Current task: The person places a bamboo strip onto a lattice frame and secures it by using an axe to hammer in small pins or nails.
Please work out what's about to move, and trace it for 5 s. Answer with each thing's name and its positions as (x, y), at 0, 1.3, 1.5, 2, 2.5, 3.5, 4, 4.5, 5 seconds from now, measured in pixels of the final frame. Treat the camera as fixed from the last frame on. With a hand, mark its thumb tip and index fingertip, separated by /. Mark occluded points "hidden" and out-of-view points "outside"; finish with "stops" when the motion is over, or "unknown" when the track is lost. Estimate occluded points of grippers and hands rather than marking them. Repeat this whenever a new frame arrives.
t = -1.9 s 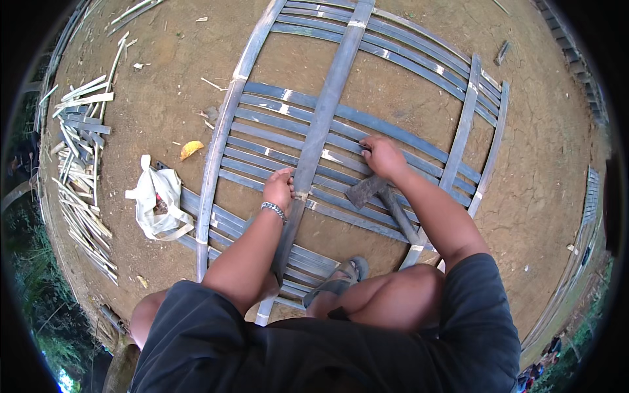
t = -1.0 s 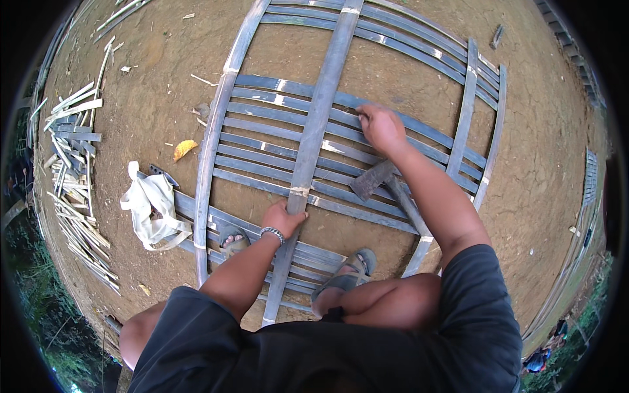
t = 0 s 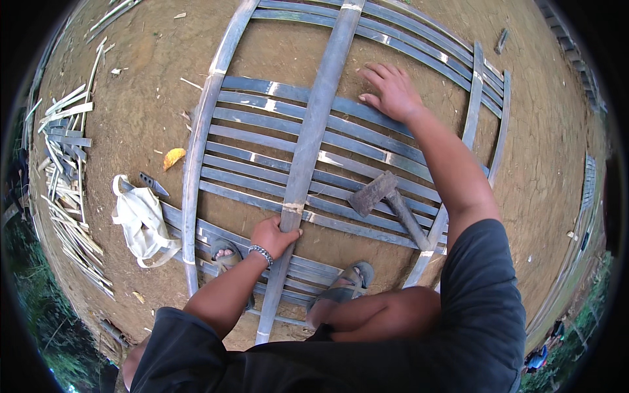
bamboo lattice frame: (306, 157) (317, 158) (315, 156) (312, 150) (308, 149) (318, 154) (315, 148) stops
left hand: (300, 232)/(286, 227) (302, 240)/(289, 237) (301, 238)/(288, 235) (302, 232)/(289, 230) (299, 232)/(288, 228) (302, 243)/(291, 240) (302, 237)/(290, 234) (293, 234)/(280, 232) (291, 187)/(286, 179)
right hand: (364, 94)/(361, 70) (369, 132)/(343, 119) (366, 131)/(340, 123) (381, 84)/(370, 67) (356, 89)/(358, 86) (323, 109)/(308, 99) (370, 90)/(356, 75) (364, 88)/(366, 84) (370, 78)/(369, 79)

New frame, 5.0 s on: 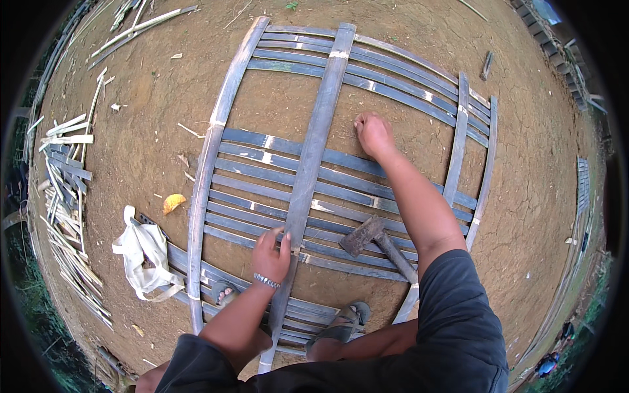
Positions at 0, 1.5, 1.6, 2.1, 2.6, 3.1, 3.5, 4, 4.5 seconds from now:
axe with wooden handle: (377, 239) (377, 239) (377, 239) (377, 239) (377, 239) (377, 239) (377, 239) (377, 239) (361, 234)
small metal nail: hidden hidden hidden (365, 136) (348, 158) (329, 183) (315, 183) stops
left hand: (286, 235)/(281, 228) (303, 193)/(300, 181) (303, 193)/(300, 181) (302, 193)/(297, 181) (301, 193)/(296, 180) (309, 196)/(300, 183) (312, 190)/(306, 182) (311, 188)/(310, 183) (312, 189)/(310, 191)
right hand: (359, 124)/(358, 124) (353, 129)/(356, 129) (354, 128)/(359, 130) (362, 134)/(364, 133) (354, 122)/(353, 120) (332, 185)/(330, 181) (319, 183)/(320, 180) (315, 180)/(316, 172) (369, 220)/(380, 203)

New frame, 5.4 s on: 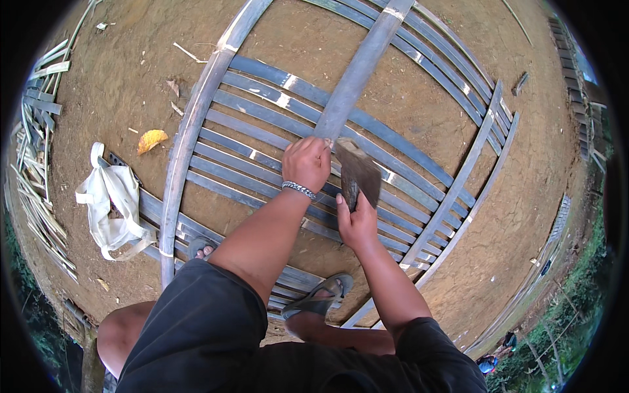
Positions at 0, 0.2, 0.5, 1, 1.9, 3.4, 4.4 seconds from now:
axe with wooden handle: (355, 179) (356, 171) (350, 166) (349, 173) (381, 198) (376, 171) (349, 178)
left hand: (326, 148)/(322, 150) (326, 149)/(323, 150) (325, 149)/(322, 151) (328, 149)/(325, 150) (307, 166)/(311, 158) (307, 167)/(310, 160) (331, 145)/(330, 143)
right hand: (337, 198)/(348, 182) (341, 193)/(353, 180) (340, 193)/(355, 168) (338, 195)/(350, 175) (347, 199)/(355, 186) (367, 185)/(379, 167) (339, 193)/(355, 173)

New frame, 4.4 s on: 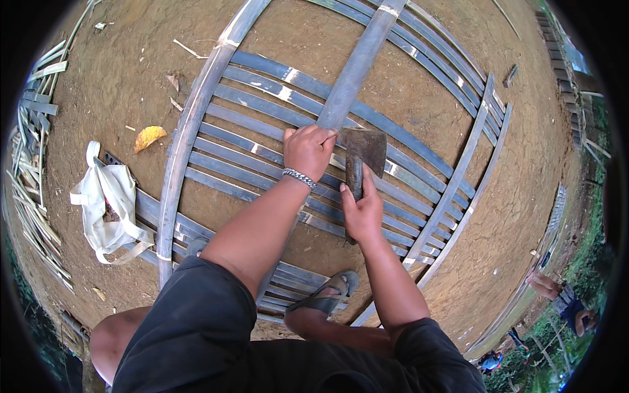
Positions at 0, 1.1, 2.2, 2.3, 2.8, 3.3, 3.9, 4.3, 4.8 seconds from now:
axe with wooden handle: (358, 162) (371, 171) (351, 163) (379, 172) (365, 169) (372, 166) (342, 159) (362, 161) (371, 183)
left hand: (333, 138)/(332, 136) (331, 138)/(331, 139) (312, 158)/(319, 149) stops
right hand: (343, 187)/(358, 166) (343, 187)/(364, 167) (333, 186)/(345, 175) (341, 184)/(362, 168) (336, 186)/(359, 164) (336, 182)/(354, 168) (320, 184)/(333, 171) (335, 180)/(351, 165) (331, 186)/(349, 170)

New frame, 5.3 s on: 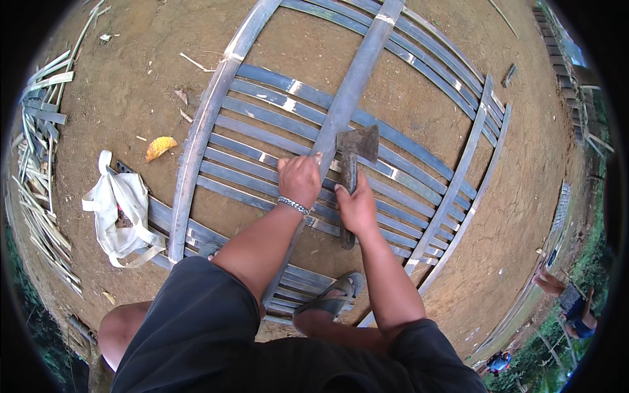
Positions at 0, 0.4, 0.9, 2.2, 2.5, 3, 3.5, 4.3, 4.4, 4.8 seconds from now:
axe with wooden handle: (352, 159) (406, 181) (391, 216) (363, 201) (369, 203) (374, 189) (365, 195) (350, 173) (348, 174) (347, 169)
left hand: (314, 163)/(316, 163) (320, 158)/(319, 154) (372, 95)/(367, 93) (305, 157)/(302, 159) (314, 143)/(311, 143) (315, 147)/(311, 148) (314, 158)/(313, 158) (320, 162)/(320, 162) (318, 163)/(318, 164) (322, 162)/(320, 168)
right hand: (338, 187)/(352, 166) (407, 204)/(418, 176) (385, 239)/(400, 215) (356, 226)/(368, 202) (357, 226)/(369, 205) (362, 217)/(372, 194) (355, 224)/(363, 200) (351, 201)/(352, 169) (355, 203)/(355, 170) (354, 195)/(354, 163)

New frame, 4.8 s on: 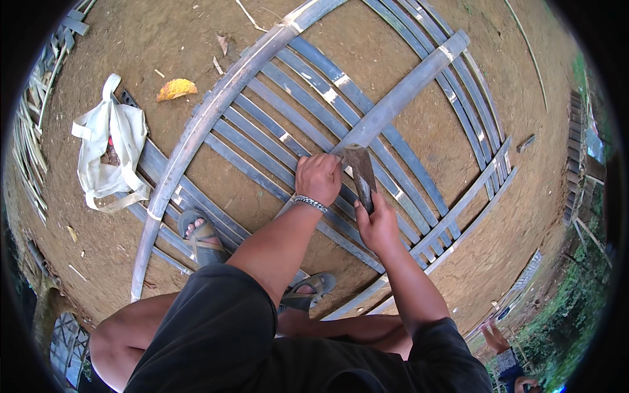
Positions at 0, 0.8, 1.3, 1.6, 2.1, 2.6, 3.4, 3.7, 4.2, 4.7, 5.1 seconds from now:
axe with wooden handle: (361, 177) (386, 175) (399, 194) (374, 183) (380, 202) (384, 217) (408, 223) (392, 186) (359, 174) (398, 235) (365, 236)
left hand: (337, 162)/(334, 166) (319, 169)/(319, 164) (318, 169)/(319, 166) (321, 165)/(322, 164) (321, 170)/(322, 169) (322, 171)/(324, 170) (322, 170)/(323, 169) (324, 170)/(324, 169) (324, 173)/(325, 172) (315, 169)/(316, 167) (303, 192)/(318, 193)
right hand: (358, 204)/(369, 174) (367, 199)/(374, 185) (368, 210)/(370, 205) (361, 201)/(366, 186) (361, 210)/(370, 190) (364, 209)/(371, 190) (361, 213)/(368, 195) (366, 203)/(370, 187) (362, 195)/(369, 169) (396, 256)/(404, 234) (375, 254)/(386, 232)

